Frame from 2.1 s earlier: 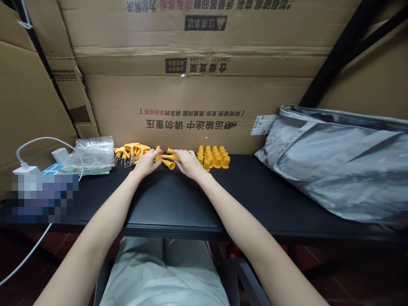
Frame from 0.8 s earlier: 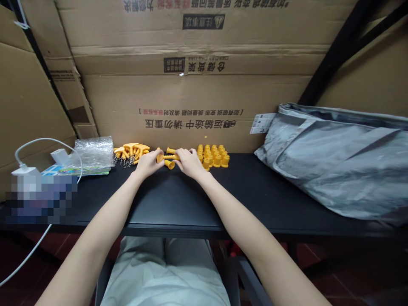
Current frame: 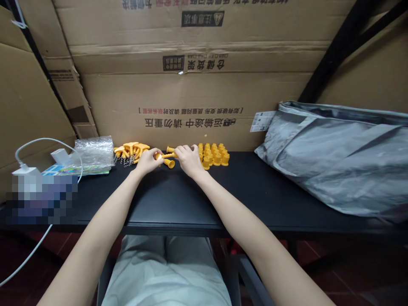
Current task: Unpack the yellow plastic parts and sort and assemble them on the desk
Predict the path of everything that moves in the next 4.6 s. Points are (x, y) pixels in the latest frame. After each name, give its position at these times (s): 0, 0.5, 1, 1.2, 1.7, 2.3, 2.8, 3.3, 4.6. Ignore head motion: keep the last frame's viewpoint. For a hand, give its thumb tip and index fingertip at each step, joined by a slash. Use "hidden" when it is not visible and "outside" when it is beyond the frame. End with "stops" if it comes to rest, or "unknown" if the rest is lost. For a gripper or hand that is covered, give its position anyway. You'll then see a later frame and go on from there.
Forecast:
yellow T-handle corkscrew: (160, 156) (159, 158) (138, 148) (134, 143) (133, 146) hidden hidden hidden hidden
yellow flared plastic sleeve: (175, 155) (175, 157) (213, 143) (217, 166) stops
yellow T-handle corkscrew: (163, 161) (163, 161) (163, 161) (163, 161) (163, 161) (163, 161) (161, 163) (165, 150) (161, 153)
yellow flared plastic sleeve: (170, 163) (170, 163) (170, 163) (170, 163) (170, 163) (170, 164) (174, 166) (179, 155) (176, 156)
left hand: (161, 160)/(162, 156) (160, 161)/(161, 157) (140, 150)/(139, 146) (139, 151)/(138, 143) (139, 154)/(137, 147) (139, 155)/(139, 148) (142, 154)/(143, 147) (166, 161)/(167, 148) (161, 157)/(163, 152)
right hand: (178, 154)/(173, 152) (178, 158)/(173, 155) (211, 144)/(214, 142) (215, 160)/(217, 156) (215, 158)/(215, 155) (168, 169)/(166, 161) (175, 168)/(174, 164) (182, 158)/(178, 153) (175, 159)/(174, 155)

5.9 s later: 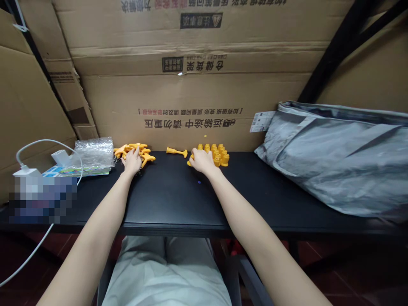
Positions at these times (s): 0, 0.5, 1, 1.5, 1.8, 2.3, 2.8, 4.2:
yellow T-handle corkscrew: (184, 153) (184, 153) (181, 152) (179, 153) (175, 157) (171, 156) (158, 154) (157, 157)
left hand: (138, 155)/(139, 147) (143, 154)/(141, 149) (142, 153)/(137, 146) (144, 153)/(140, 145) (148, 153)/(148, 145) (154, 154)/(155, 145) (161, 157)/(161, 149) (157, 160)/(160, 153)
right hand: (192, 157)/(192, 155) (194, 159)/(193, 156) (181, 156)/(180, 155) (172, 156)/(174, 149) (169, 158)/(171, 157) (169, 151)/(168, 147) (167, 155)/(171, 149) (174, 159)/(172, 156)

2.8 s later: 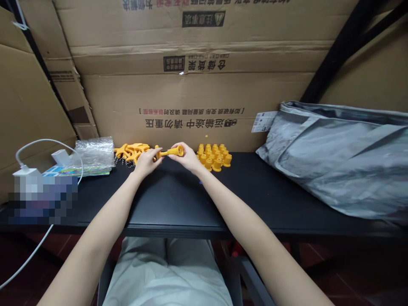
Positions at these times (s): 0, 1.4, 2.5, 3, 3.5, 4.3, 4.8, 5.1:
yellow T-handle corkscrew: (159, 154) (158, 157) (158, 157) (152, 154) (140, 150) (139, 145) (153, 153) (157, 157)
yellow flared plastic sleeve: (177, 151) (176, 158) (174, 156) (181, 151) (187, 151) (191, 160) stops
left hand: (162, 158)/(162, 149) (158, 160)/(161, 153) (158, 160)/(160, 153) (153, 157)/(153, 152) (141, 155)/(146, 149) (144, 155)/(144, 147) (144, 158)/(147, 153) (144, 159)/(148, 152)
right hand: (169, 156)/(173, 150) (175, 159)/(173, 156) (173, 159)/(171, 155) (182, 154)/(178, 149) (189, 152)/(186, 148) (195, 159)/(194, 157) (191, 160)/(190, 155) (191, 161)/(190, 156)

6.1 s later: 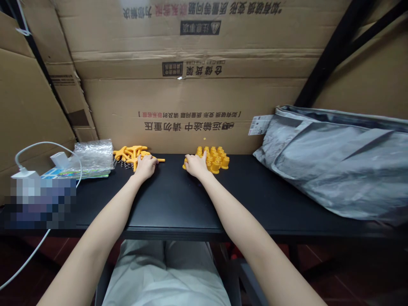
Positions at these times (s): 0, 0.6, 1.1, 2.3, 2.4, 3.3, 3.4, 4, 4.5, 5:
yellow T-handle corkscrew: (156, 160) (156, 162) (163, 167) (160, 169) (160, 169) (156, 162) stops
yellow flared plastic sleeve: (186, 164) (176, 167) (174, 167) (182, 161) (179, 164) (174, 162) stops
left hand: (154, 164)/(158, 165) (159, 156)/(159, 159) (167, 162)/(165, 167) (161, 170)/(162, 172) (162, 170)/(162, 171) (158, 164)/(160, 161) stops
right hand: (188, 162)/(186, 159) (173, 170)/(176, 167) (171, 171)/(174, 168) (189, 163)/(181, 160) (186, 164)/(179, 163) (175, 166)/(171, 161) (174, 166)/(171, 160) (177, 154)/(176, 161) (174, 156)/(176, 164) (174, 164)/(174, 156)

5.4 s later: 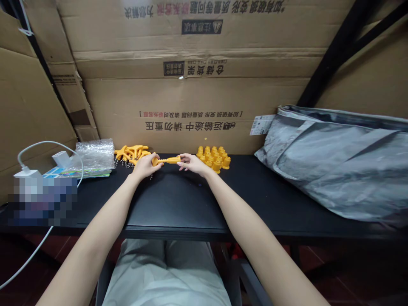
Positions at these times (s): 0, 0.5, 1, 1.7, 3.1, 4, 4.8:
yellow T-handle corkscrew: (157, 162) (157, 161) (157, 162) (157, 162) (189, 154) stops
yellow flared plastic sleeve: (173, 160) (173, 160) (174, 161) (175, 161) (192, 159) stops
left hand: (161, 164)/(159, 160) (161, 164)/(159, 160) (162, 165)/(160, 160) (163, 165)/(160, 160) (157, 164)/(160, 163) (148, 167)/(158, 165) (150, 166)/(157, 167)
right hand: (176, 164)/(176, 158) (176, 162)/(176, 160) (176, 155)/(179, 165) (177, 153)/(178, 165) (191, 164)/(192, 157) (201, 150)/(200, 147) (238, 153)/(230, 154)

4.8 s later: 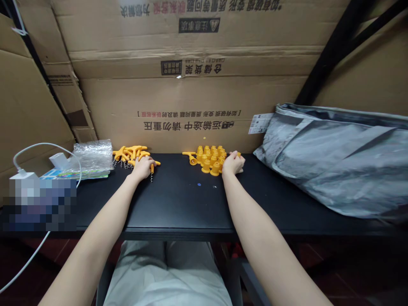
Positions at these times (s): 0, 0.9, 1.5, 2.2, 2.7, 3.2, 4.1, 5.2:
left hand: (149, 166)/(156, 167) (150, 161)/(153, 159) (151, 162)/(154, 159) (156, 163)/(158, 160) (159, 167)/(160, 162) (155, 165)/(157, 161) stops
right hand: (237, 152)/(229, 153) (178, 167)/(173, 163) (178, 166)/(174, 160) (175, 168)/(171, 160) (175, 166)/(170, 160) (174, 167)/(176, 161) (175, 163)/(178, 164) (176, 157)/(179, 163)

